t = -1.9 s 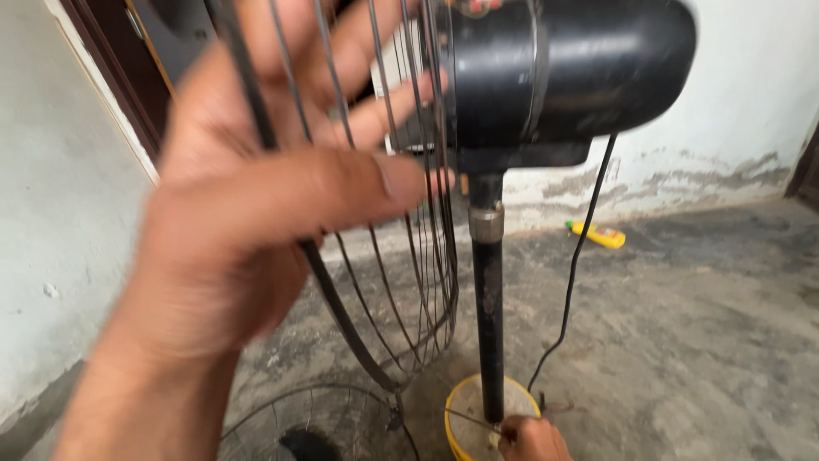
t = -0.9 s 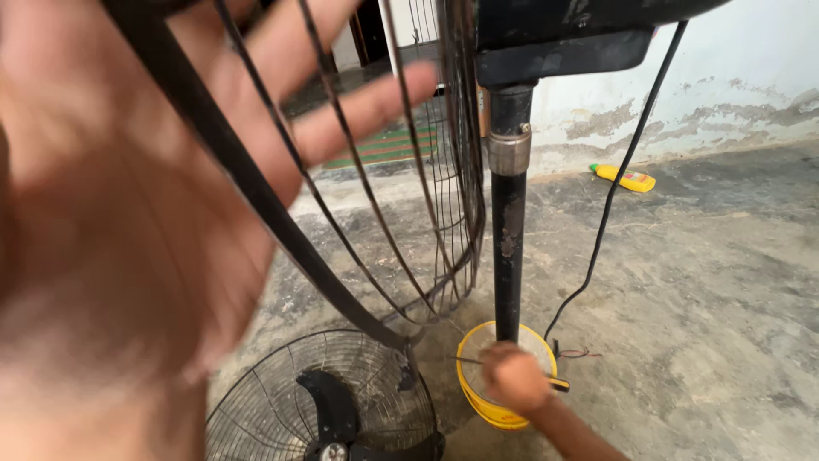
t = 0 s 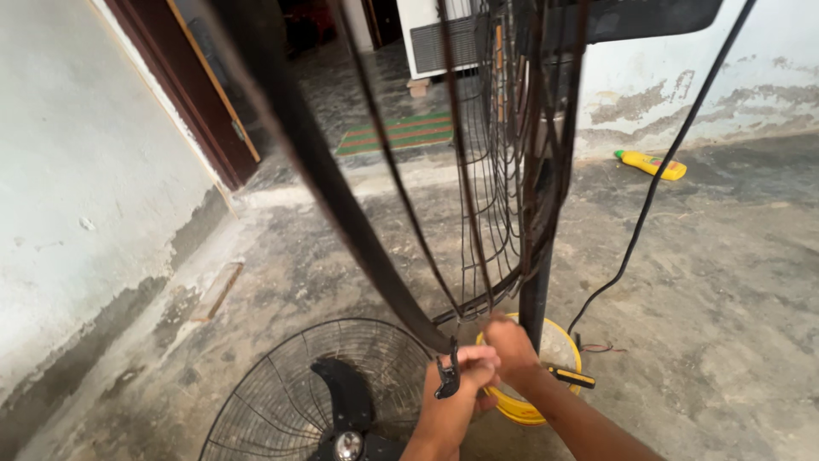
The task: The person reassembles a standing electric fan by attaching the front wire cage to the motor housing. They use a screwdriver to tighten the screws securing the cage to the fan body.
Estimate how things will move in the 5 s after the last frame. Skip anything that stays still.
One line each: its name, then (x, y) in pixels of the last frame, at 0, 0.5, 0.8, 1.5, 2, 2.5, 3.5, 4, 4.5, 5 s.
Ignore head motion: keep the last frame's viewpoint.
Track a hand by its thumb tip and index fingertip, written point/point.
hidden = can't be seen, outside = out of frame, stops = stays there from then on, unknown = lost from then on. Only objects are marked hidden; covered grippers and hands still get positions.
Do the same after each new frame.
black wire rear fan cage: (429, 154) (429, 154) (429, 154) (429, 154) outside outside outside outside outside outside
small metal screw: hidden (478, 312) (499, 296) hidden hidden hidden hidden hidden hidden hidden
left hand: (486, 366)/(495, 355) (475, 315)/(484, 306) (483, 301)/(488, 289) (425, 286)/(441, 275) outside (485, 5)/outside outside outside outside outside
right hand: (486, 348)/(487, 337) (490, 307)/(485, 301) (507, 298)/(506, 289) (543, 255)/(548, 249) (554, 127)/(552, 111) (526, 61)/(522, 63) (515, 48)/(508, 49) (517, 43)/(510, 50) (519, 47)/(515, 50) (517, 45)/(505, 48)

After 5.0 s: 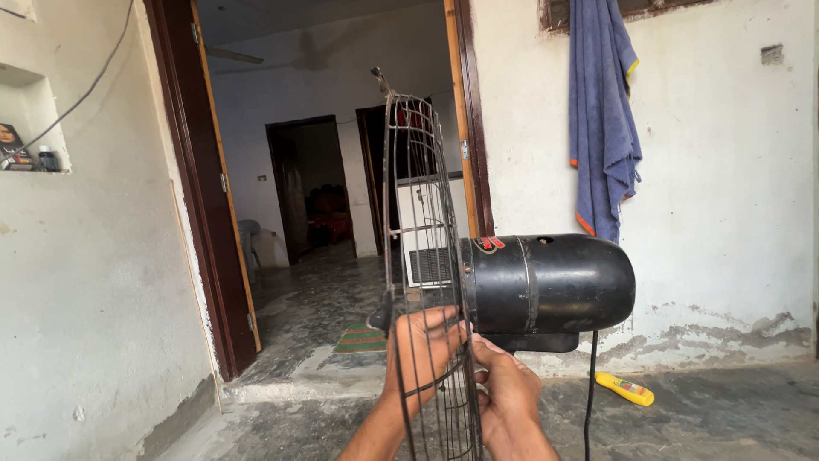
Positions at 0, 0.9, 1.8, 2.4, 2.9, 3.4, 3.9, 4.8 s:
left hand: (467, 325)/(463, 315) (471, 321)/(474, 317) (470, 322)/(473, 319) (469, 319)/(472, 318) (469, 318)/(472, 319) (466, 320)/(467, 312) (465, 323)/(471, 309) (464, 324)/(470, 333)

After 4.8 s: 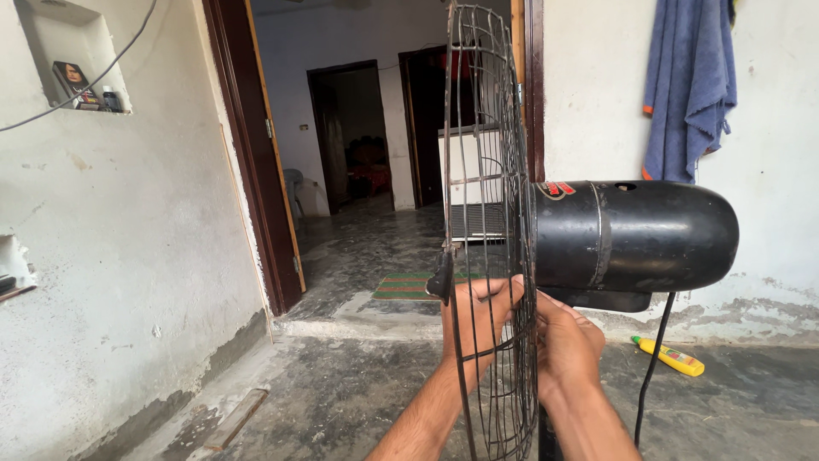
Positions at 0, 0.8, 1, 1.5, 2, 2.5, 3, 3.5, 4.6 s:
black wire rear fan cage: (493, 237) (477, 232) (471, 230) (477, 234) (480, 235) (481, 232) (487, 234) stops
left hand: (519, 278)/(524, 289) (511, 294)/(517, 289) (508, 293)/(512, 288) (508, 288)/(510, 284) (515, 287)/(516, 281) stops

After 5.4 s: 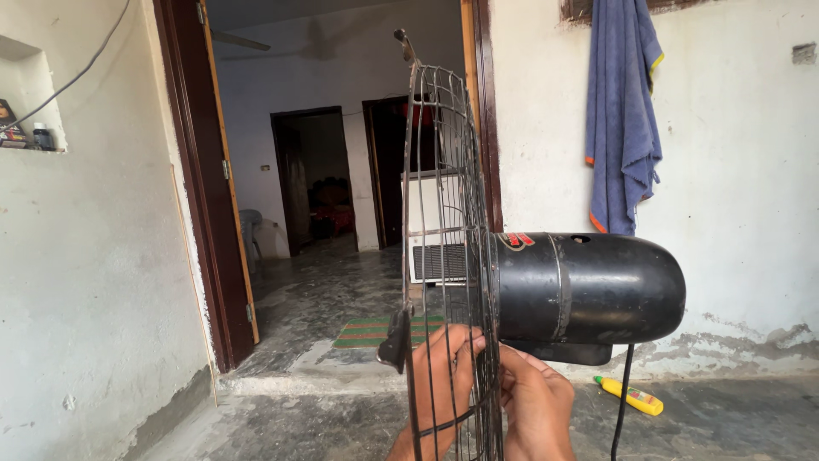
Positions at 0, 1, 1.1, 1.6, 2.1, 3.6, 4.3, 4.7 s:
black wire rear fan cage: (450, 282) (456, 282) (456, 282) (450, 281) (470, 289) (453, 300) (477, 309) (441, 285)
left hand: (475, 337)/(477, 344) (476, 337)/(481, 337) (476, 339)/(481, 337) (479, 337)/(479, 332) (480, 342)/(482, 335) (471, 333)/(482, 322) (406, 368)/(474, 307) (479, 330)/(484, 321)

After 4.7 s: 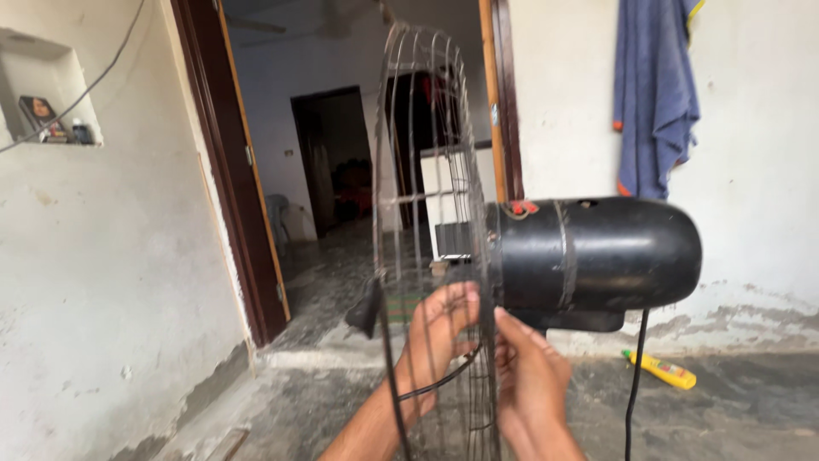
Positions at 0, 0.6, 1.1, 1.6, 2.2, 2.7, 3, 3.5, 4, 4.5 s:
black wire rear fan cage: (438, 256) (437, 250) (444, 250) (446, 250) (443, 251) (447, 251) (453, 252) (458, 254) (475, 265) (476, 269)
left hand: (475, 299)/(483, 291) (482, 302)/(486, 278) (481, 295)/(481, 264) (481, 304)/(480, 266) (484, 318)/(476, 265) (481, 323)/(473, 263) stops

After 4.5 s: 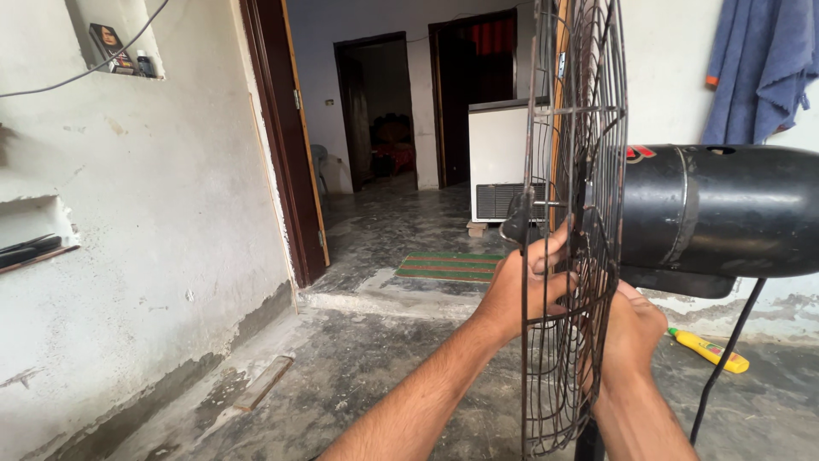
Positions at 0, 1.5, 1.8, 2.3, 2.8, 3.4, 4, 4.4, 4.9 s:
black wire rear fan cage: (573, 218) (541, 195) (540, 195) (551, 210) (569, 212) (574, 213) (570, 215) (563, 214) (545, 218)
left hand: (576, 278)/(571, 213) (573, 248)/(571, 226) (572, 251)/(569, 223) (575, 259)/(570, 220) stops

